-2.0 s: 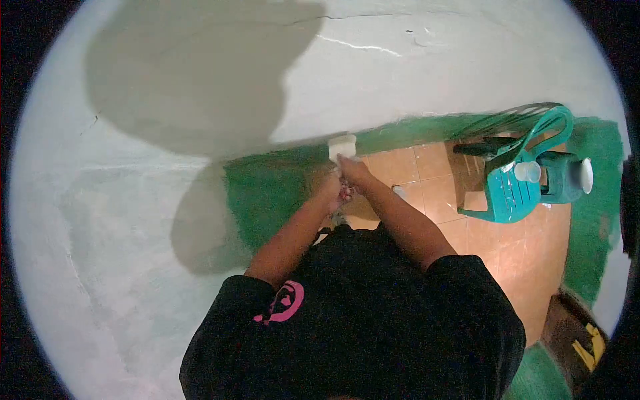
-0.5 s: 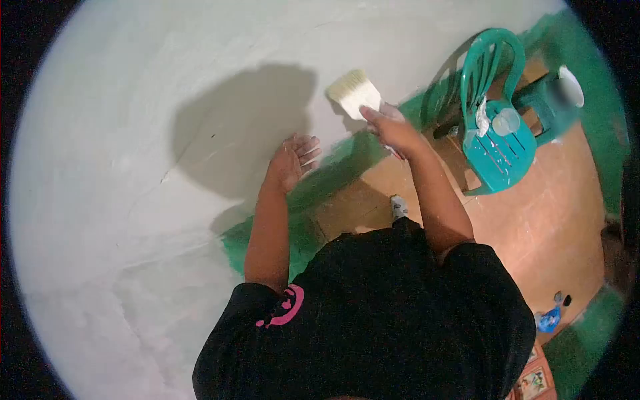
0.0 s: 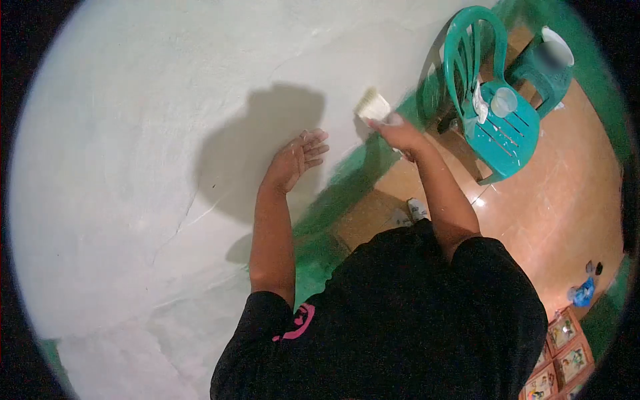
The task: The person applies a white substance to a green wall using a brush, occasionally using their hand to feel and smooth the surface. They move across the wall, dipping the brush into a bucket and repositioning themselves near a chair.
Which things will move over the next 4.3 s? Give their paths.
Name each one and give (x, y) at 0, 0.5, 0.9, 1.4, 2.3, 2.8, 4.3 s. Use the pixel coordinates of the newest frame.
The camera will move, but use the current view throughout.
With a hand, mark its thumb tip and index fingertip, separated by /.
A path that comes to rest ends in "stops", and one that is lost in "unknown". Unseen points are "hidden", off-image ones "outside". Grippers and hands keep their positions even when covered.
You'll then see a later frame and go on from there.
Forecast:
wide paintbrush with red-tipped handle: (379, 116) (385, 132) (373, 117) (399, 69) (427, 39) (418, 83) (313, 143)
left hand: (300, 132)/(321, 133) (334, 138)/(340, 129) (350, 137)/(356, 133) (388, 102)/(392, 109) (415, 88)/(414, 94) (380, 125)/(372, 121) (290, 188)/(298, 166)
right hand: (368, 119)/(372, 118) (378, 131)/(381, 134) (370, 114)/(373, 127) (398, 64)/(408, 84) (425, 39)/(425, 51) (412, 84)/(416, 92) (309, 146)/(323, 152)

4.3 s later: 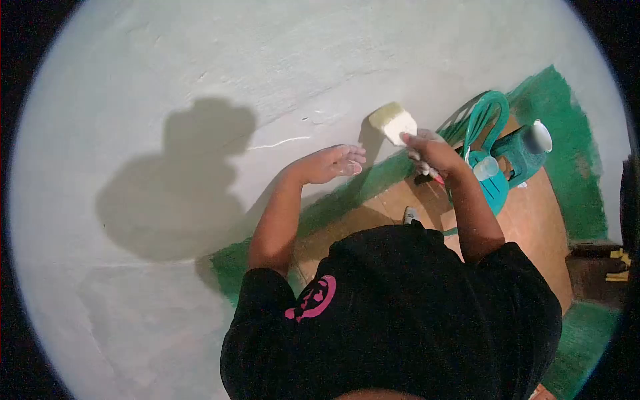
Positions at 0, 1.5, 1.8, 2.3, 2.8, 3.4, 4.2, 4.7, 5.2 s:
wide paintbrush with red-tipped handle: (404, 135) (499, 85) (511, 86) (511, 85) (535, 27) hidden hidden hidden (551, 13)
left hand: (356, 170)/(363, 153) (472, 96)/(463, 99) (489, 82)/(477, 85) (515, 47)/(497, 44) unknown
right hand: (403, 135)/(406, 147) (502, 86)/(499, 95) (513, 87)/(508, 92) (513, 86)/(506, 89) (537, 43)/(538, 20) unknown

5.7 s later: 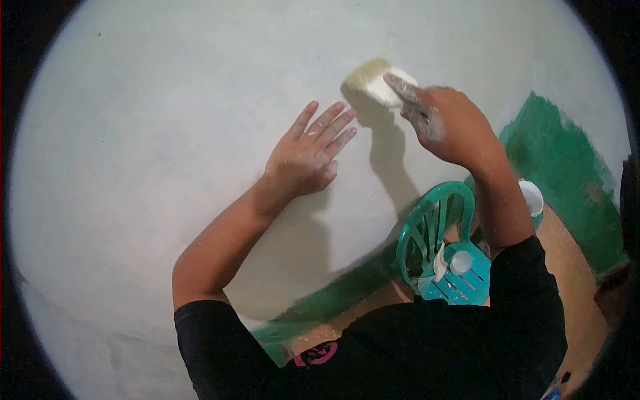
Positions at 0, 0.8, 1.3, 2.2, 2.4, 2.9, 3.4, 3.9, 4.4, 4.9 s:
wide paintbrush with red-tipped handle: (394, 91) (229, 110) (255, 268) (158, 313) (35, 217) (95, 254) (84, 222) hidden (45, 265) (74, 292)
left hand: (331, 162)/(353, 131) (188, 204)/(186, 177) (198, 292)/(186, 276) (117, 287)/(86, 271) (117, 285)/(86, 270) (121, 280)/(89, 266) (126, 286)/(95, 272) (129, 284)/(98, 271) (130, 279)/(101, 267) (137, 276)/(105, 264)
right hand: (416, 115)/(395, 83) (249, 130)/(229, 103) (282, 285)/(282, 272) (167, 320)/(174, 310) (27, 215)/(32, 197) (93, 255)/(94, 238) (102, 234)/(76, 198) unknown

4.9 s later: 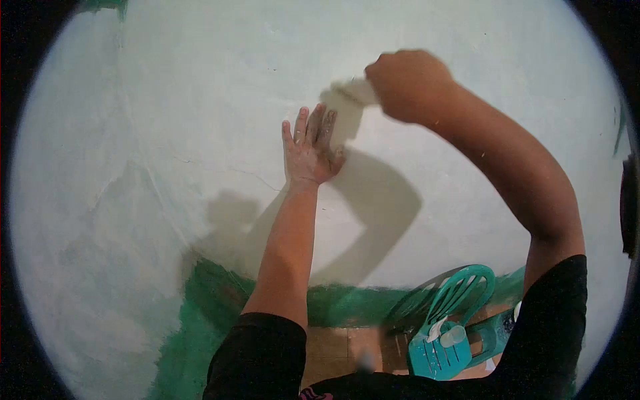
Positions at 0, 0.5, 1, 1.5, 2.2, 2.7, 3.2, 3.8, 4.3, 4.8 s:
wide paintbrush with red-tipped handle: (364, 93) (355, 142) (390, 224) (410, 195) (461, 164) (454, 205) (434, 237) (432, 247) (445, 230) (454, 222)
left hand: (340, 149)/(332, 112) (333, 155)/(324, 119) (320, 153)/(313, 122) (327, 166)/(316, 143) (425, 195)/(421, 173) (398, 211)/(394, 194) (403, 227)/(387, 220) (394, 246)/(379, 225) (413, 244)/(397, 230) (410, 252)/(396, 226)
right hand: (387, 89)/(389, 89) (379, 161)/(379, 152) (387, 235)/(386, 239) (409, 203)/(403, 204) (463, 167)/(457, 169) (454, 207)/(450, 210) (433, 237)/(429, 242) (431, 250)/(427, 253) (444, 235)/(440, 238) (454, 229)/(451, 232)

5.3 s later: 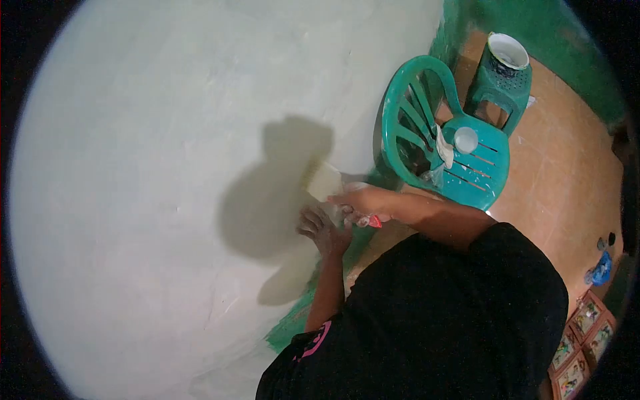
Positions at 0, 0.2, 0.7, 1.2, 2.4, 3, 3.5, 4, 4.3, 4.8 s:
wide paintbrush with red-tipped handle: (331, 186) (326, 203) (314, 230) (309, 239) (508, 184) (549, 135) (537, 57) (517, 63) (526, 55) (525, 61)
small white paint bucket: (507, 55) (507, 55) (507, 55) (507, 55) (507, 55) (507, 55) (507, 55) (523, 69) stops
left hand: (348, 220)/(314, 205) (332, 237)/(298, 227) (327, 265)/(299, 249) (336, 267)/(305, 249) (485, 184)/(488, 181) (533, 139)/(535, 147) (520, 73)/(507, 68) (511, 61)/(501, 60) stops
right hand: (330, 200)/(331, 205) (328, 214)/(327, 221) (316, 241)/(322, 250) (309, 247)/(324, 256) (534, 193)/(521, 179) (559, 134)/(550, 133) (537, 57)/(536, 56) (521, 66)/(519, 65) (531, 61)/(528, 59) (529, 65)/(525, 61)

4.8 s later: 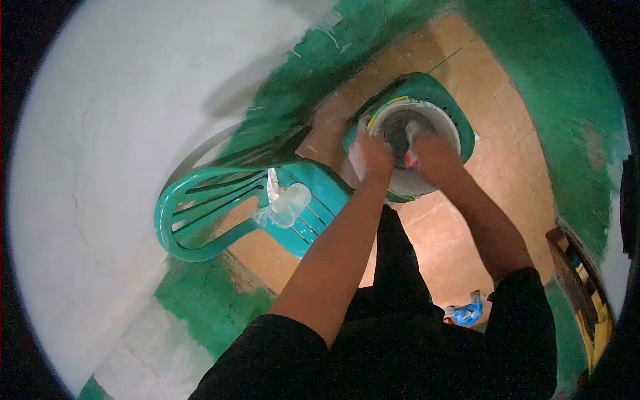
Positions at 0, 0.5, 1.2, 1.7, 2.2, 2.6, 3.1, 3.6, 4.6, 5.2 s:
wide paintbrush with red-tipped handle: (412, 142) (410, 138) (399, 146) (402, 161) (406, 140) (410, 132) (412, 137) (410, 141) (285, 280) outside
small white paint bucket: (414, 146) (412, 144) (414, 145) (413, 145) (409, 148) (406, 146) (406, 148) (408, 148) (341, 286) (341, 286)
left hand: (376, 137)/(366, 118) (379, 134)/(367, 119) (380, 135)/(365, 120) (378, 137)/(365, 120) (375, 139)/(364, 121) (377, 138)/(369, 120) (376, 136)/(370, 123) (377, 138)/(369, 124) (266, 284)/(287, 272) outside
right hand: (413, 155)/(416, 140) (411, 149)/(412, 135) (397, 159)/(406, 155) (406, 173)/(408, 162) (405, 151)/(410, 144) (406, 144)/(412, 131) (416, 157)/(416, 144) (403, 152)/(413, 138) (312, 309)/(297, 277) outside

